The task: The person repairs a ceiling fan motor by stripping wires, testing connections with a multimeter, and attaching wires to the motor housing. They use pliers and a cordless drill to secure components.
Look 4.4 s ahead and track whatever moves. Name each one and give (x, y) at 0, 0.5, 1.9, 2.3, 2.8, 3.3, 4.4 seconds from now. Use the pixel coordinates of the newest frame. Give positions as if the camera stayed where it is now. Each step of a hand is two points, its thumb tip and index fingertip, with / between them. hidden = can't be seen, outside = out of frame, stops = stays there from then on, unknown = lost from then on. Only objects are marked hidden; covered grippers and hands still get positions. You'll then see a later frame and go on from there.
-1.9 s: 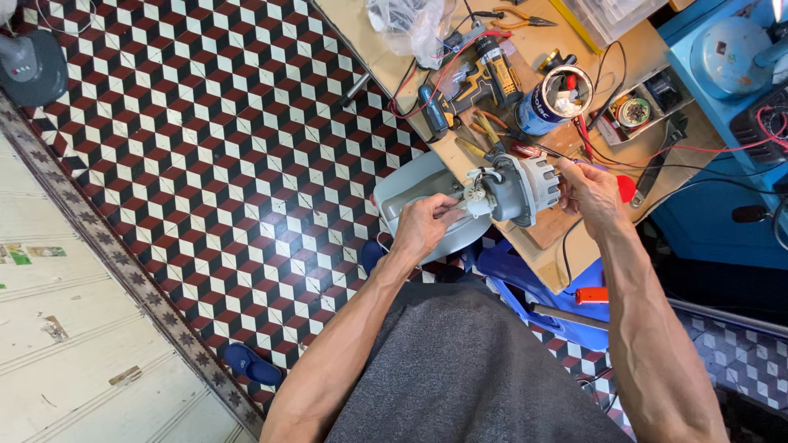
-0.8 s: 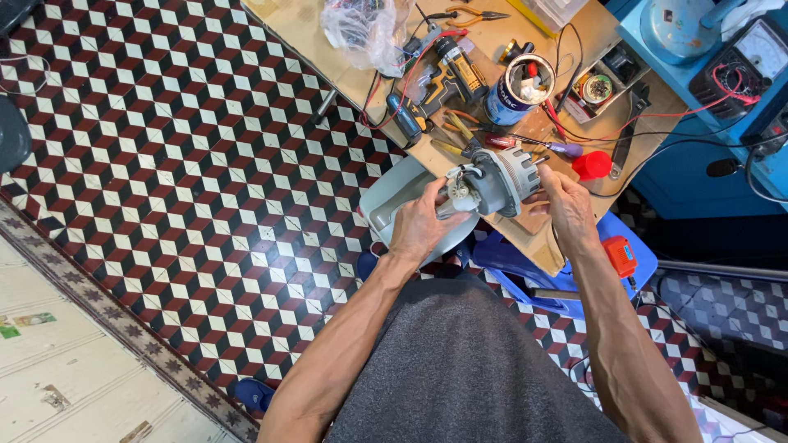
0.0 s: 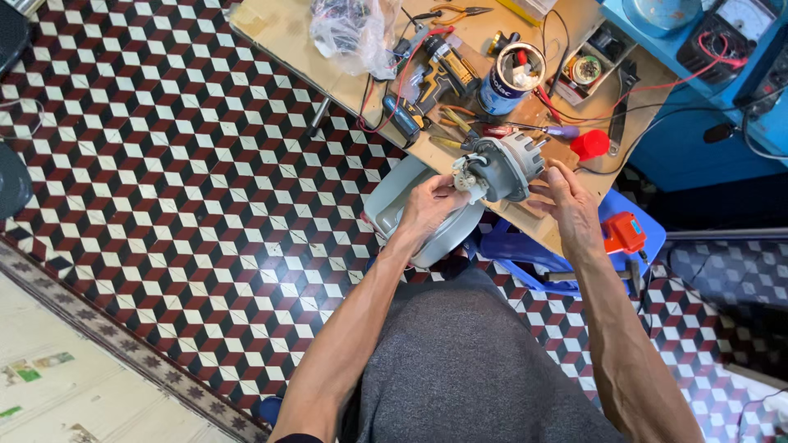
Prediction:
grey fan motor on its stand: (502, 167) (511, 177) (512, 193) stops
clear plastic bag of parts: (353, 34) (353, 34) (353, 34) (353, 34) (368, 8) outside outside
left hand: (469, 198)/(461, 179) (469, 206)/(465, 191) (279, 110)/(294, 110) outside outside outside outside
right hand: (556, 170)/(545, 161) (543, 284)/(535, 272) (343, 160)/(349, 164) (369, 52)/(379, 78) (356, 67)/(357, 68) (391, 12)/(396, 12) outside/(337, 4)

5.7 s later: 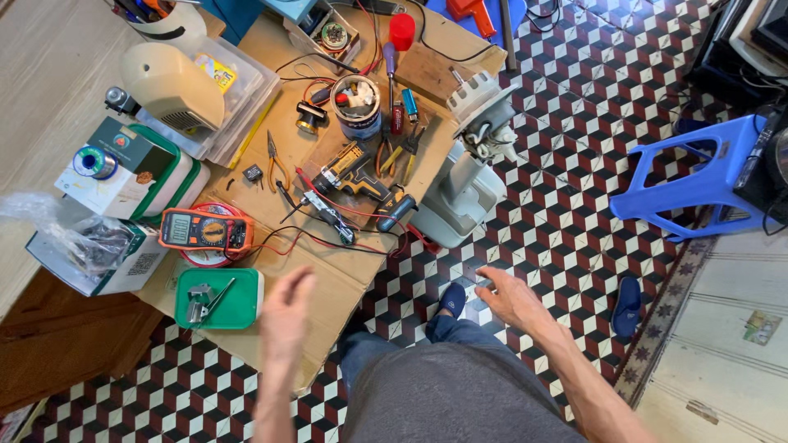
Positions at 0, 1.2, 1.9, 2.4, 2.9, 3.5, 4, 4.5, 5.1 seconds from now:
grey fan motor on its stand: (483, 111) (483, 111) (483, 111) (483, 111) (483, 111) (537, 92) (510, 127) (513, 122) (513, 122)
yellow and black cordless drill: (355, 180) (355, 180) (355, 180) (355, 180) (355, 180) (355, 180) (355, 180) (355, 180) (373, 186)
small component with short wires: hidden (350, 227) (343, 222) (429, 205) (353, 244) hidden hidden hidden hidden
red and black test leads: (320, 215) (320, 215) (320, 215) (320, 215) (320, 215) (320, 215) (320, 215) (334, 221) (319, 242)
left hand: (309, 281)/(306, 270) (339, 234)/(336, 232) (349, 228)/(338, 231) (421, 210)/(411, 198) (345, 240)/(341, 242) (482, 169)/(467, 146) (466, 213)/(451, 197) (352, 224)/(336, 234) (336, 247)/(320, 268)
right hand: (479, 289)/(480, 272) (505, 189)/(506, 183) (466, 218)/(460, 215) (456, 225)/(456, 195) (544, 185)/(539, 179) (555, 153)/(549, 147) (508, 183)/(503, 169) (460, 216)/(460, 203) (389, 212)/(394, 185)

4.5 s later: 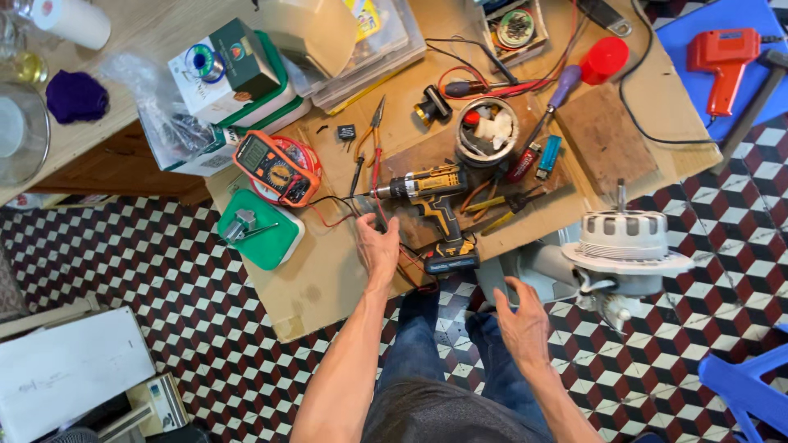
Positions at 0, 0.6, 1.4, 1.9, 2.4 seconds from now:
yellow and black cordless drill: (435, 201) (437, 202) (568, 262) outside (696, 103)
red and black test leads: (376, 212) (354, 219) (344, 209) (359, 246) (359, 246)
left hand: (395, 219)/(376, 217) (370, 228)/(349, 232) (363, 219)/(328, 208) (440, 303)/(401, 290) unknown
right hand: (499, 291)/(510, 277) (437, 233)/(461, 209) (525, 302)/(571, 283) (756, 138)/(763, 138) (674, 132)/(681, 136)

